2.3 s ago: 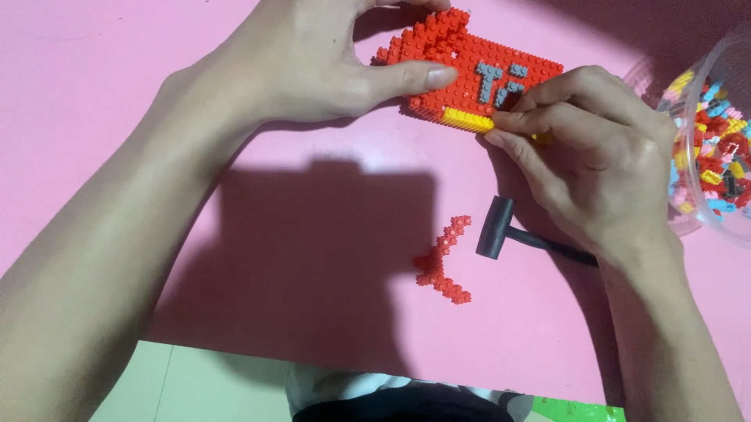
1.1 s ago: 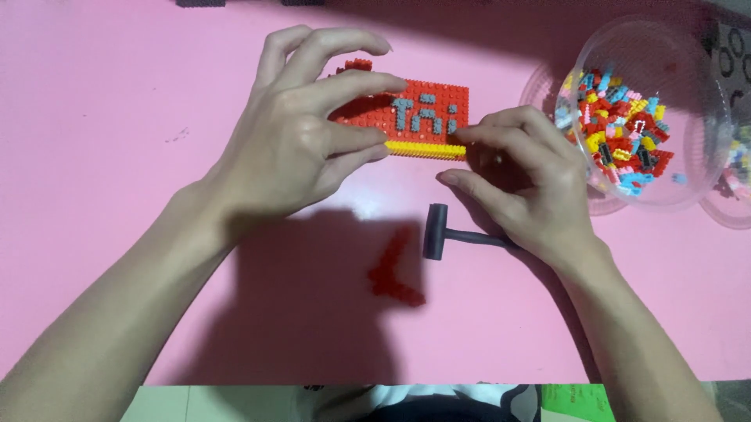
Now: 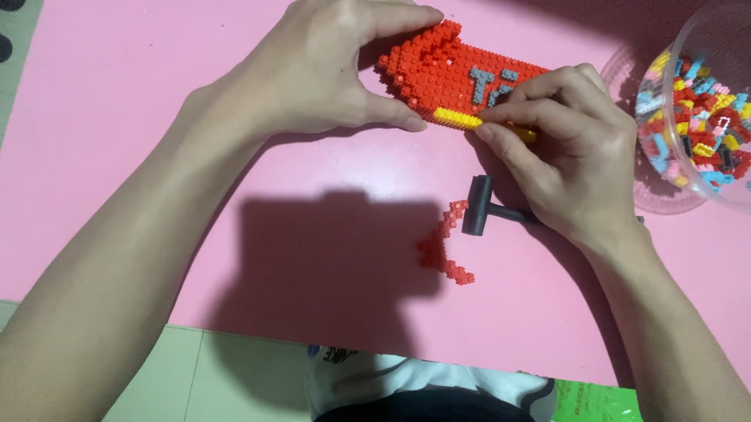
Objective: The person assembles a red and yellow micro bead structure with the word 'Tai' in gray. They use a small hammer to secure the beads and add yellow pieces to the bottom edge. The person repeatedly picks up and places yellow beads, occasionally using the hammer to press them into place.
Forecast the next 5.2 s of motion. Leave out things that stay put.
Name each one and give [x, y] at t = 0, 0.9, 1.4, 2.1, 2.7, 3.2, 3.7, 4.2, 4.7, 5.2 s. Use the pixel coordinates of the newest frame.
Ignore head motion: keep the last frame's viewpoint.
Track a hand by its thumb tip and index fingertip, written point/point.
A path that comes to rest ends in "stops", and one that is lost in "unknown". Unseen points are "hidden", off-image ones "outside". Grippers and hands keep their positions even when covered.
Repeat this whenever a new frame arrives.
red brick plate with gray 'Tai' lettering: [462, 80] [464, 81] [468, 81] [473, 86] [473, 88] [480, 95] [480, 94] [483, 94] [494, 94] [487, 102]
long yellow brick strip: [481, 123] [480, 125] [488, 126] [495, 132] [497, 135] [501, 138] [502, 141] [506, 141] stops
left hand: [424, 130]/[437, 45] [422, 135]/[438, 18] [425, 125]/[443, 41] [428, 125]/[452, 36] [432, 139]/[452, 23] [464, 159]/[460, 104] [456, 153]/[481, 55] [455, 150]/outside [484, 145]/[510, 1] [475, 145]/[473, 108]
right hand: [481, 119]/[488, 112] [478, 121]/[486, 112] [489, 123]/[495, 116] [496, 131]/[505, 124] [498, 135]/[508, 128] [501, 140]/[508, 131] [501, 145]/[509, 134] [507, 145]/[513, 135] [507, 147]/[513, 134] [508, 154]/[510, 140]

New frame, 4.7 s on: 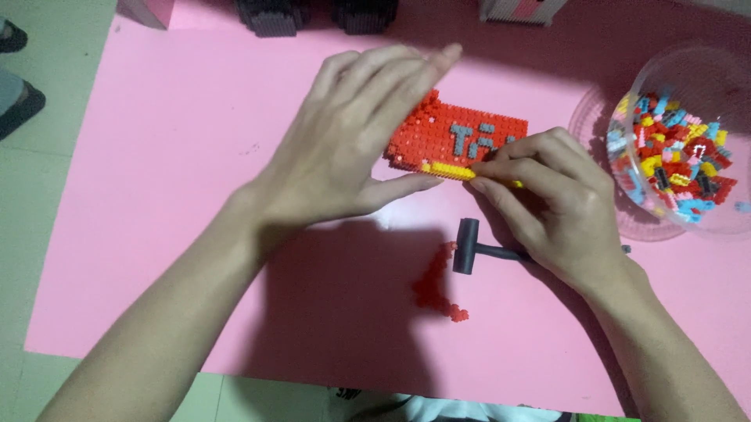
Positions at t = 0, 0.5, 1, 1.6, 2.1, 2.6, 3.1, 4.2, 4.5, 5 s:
red brick plate with gray 'Tai' lettering: [453, 136] [451, 142] [448, 141] [459, 140] [454, 144] [455, 142] [449, 138] [443, 113] stops
long yellow brick strip: [474, 175] [471, 180] [475, 179] [499, 166] [496, 163] [498, 163] [497, 170] [492, 216] stops
left hand: [451, 181]/[451, 61] [443, 181]/[436, 149] [419, 188]/[420, 78] [453, 164]/[429, 108] [448, 189]/[429, 111] [449, 183]/[430, 109] [436, 187]/[427, 92] [429, 173]/[411, 49] [592, 263]/[592, 207] [553, 246]/[606, 210]
right hand: [475, 180]/[479, 168] [475, 187]/[477, 174] [474, 191]/[477, 175] [491, 182]/[508, 149] [502, 174]/[514, 149] [498, 176]/[515, 151] [490, 187]/[506, 157] [729, 159]/[739, 143] [668, 152]/[665, 171] [661, 171]/[676, 177]

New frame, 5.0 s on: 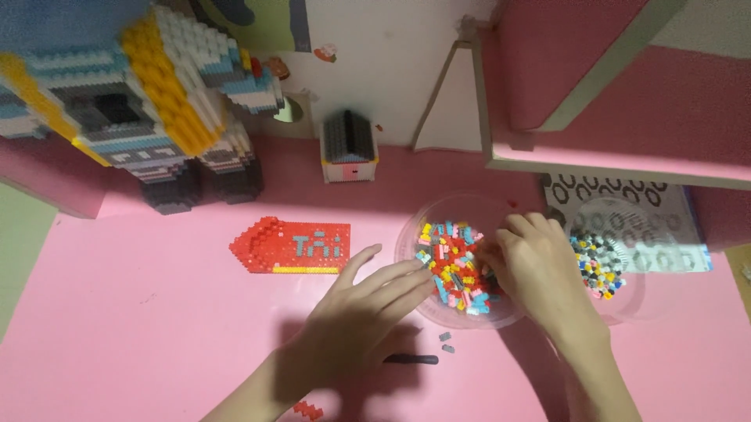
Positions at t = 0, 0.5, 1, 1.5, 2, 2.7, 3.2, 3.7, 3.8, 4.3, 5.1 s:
small yellow brick: hidden [467, 350] hidden hidden hidden [388, 390] [386, 394] [384, 388] stops
left hand: [398, 322]/[430, 289] [460, 378]/[451, 338] [389, 386]/[391, 391] [378, 406]/[391, 394] [379, 398]/[383, 392] [376, 389]/[382, 390] [365, 403]/[386, 394] [381, 395]/[380, 390] [378, 391]/[378, 385] [366, 395]/[376, 382] [374, 389]/[375, 387]
right hand: [489, 249]/[500, 253] [471, 342]/[479, 346] [490, 255]/[495, 246] [455, 257]/[455, 236] [489, 251]/[481, 234] [454, 274]/[452, 269] [431, 274]/[428, 259] [444, 260]/[446, 257] [452, 259]/[455, 255] [414, 281]/[421, 272] [460, 261]/[455, 254]

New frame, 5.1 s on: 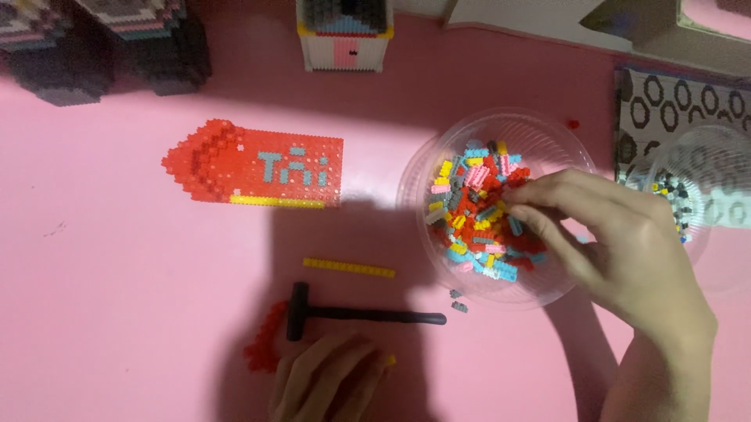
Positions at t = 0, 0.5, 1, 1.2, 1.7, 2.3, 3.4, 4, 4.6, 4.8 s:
small yellow brick: [391, 360] [393, 361] [392, 362] [391, 365] [392, 361] [385, 359] [392, 377] [384, 383] [393, 387] [393, 390]
small yellow brick: hidden hidden hidden hidden hidden [520, 297] [410, 386] [410, 376] [408, 384] [416, 382]
left hand: [383, 361]/[385, 359] [383, 364]/[391, 358] [379, 366]/[391, 361] [382, 363]/[387, 361] [372, 373]/[386, 361] [369, 371]/[380, 354] [364, 384]/[373, 379] [357, 377]/[363, 373] [372, 379]/[374, 378] [370, 375]/[372, 383]
right hand: [520, 214]/[512, 203] [513, 234]/[511, 225] [462, 234]/[473, 220] [462, 229]/[468, 220] [463, 228]/[467, 213] [527, 305]/[534, 294] [483, 360]/[466, 337] [419, 384]/[414, 363] [410, 392]/[408, 373] [421, 388]/[416, 371]

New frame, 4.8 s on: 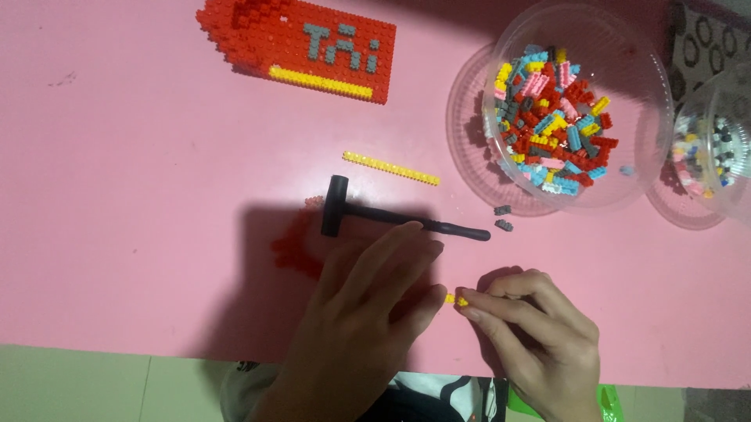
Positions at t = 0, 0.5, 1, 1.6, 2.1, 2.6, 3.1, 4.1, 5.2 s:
right hand: [466, 309]/[462, 294] [468, 312]/[462, 294] [463, 310]/[457, 294] [458, 312]/[456, 289] [454, 317]/[468, 305] [484, 306]/[467, 290] [471, 317]/[467, 301] [470, 309]/[465, 294] [500, 277]/[493, 262]

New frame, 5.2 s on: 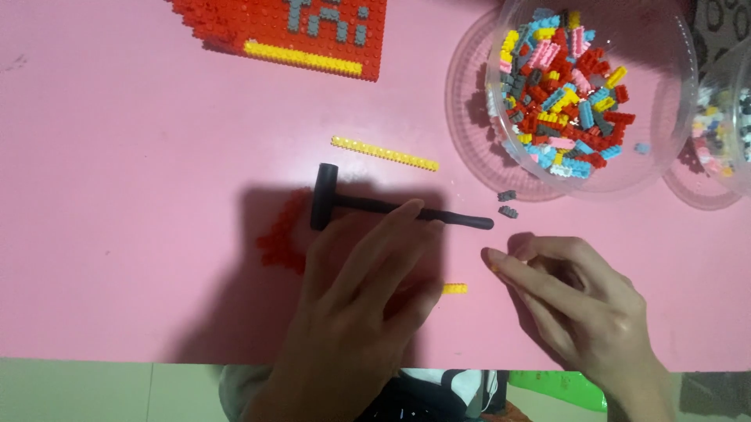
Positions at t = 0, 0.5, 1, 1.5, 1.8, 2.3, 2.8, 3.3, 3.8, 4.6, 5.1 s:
small yellow brick: [492, 265] [495, 297] [490, 291] [486, 286] [482, 290] [477, 294] [471, 285] [472, 287] [473, 292] [475, 300] [475, 300]
left hand: [410, 284]/[432, 288] [410, 285]/[432, 285] [409, 285]/[429, 283] [409, 281]/[429, 287] [402, 291]/[430, 291] [428, 299]/[431, 290] [415, 298]/[429, 291] [420, 298]/[429, 293] [420, 300]/[429, 292] [420, 292]/[431, 293] [419, 289]/[421, 298]
right hand: [501, 264]/[494, 249] [489, 312]/[487, 297] [474, 306]/[467, 289] [500, 296]/[494, 276] [500, 294]/[485, 275] [482, 301]/[477, 282] [477, 293]/[472, 275] [479, 291]/[473, 275] [470, 291]/[466, 278] [560, 114]/[558, 103] [571, 99]/[575, 101]

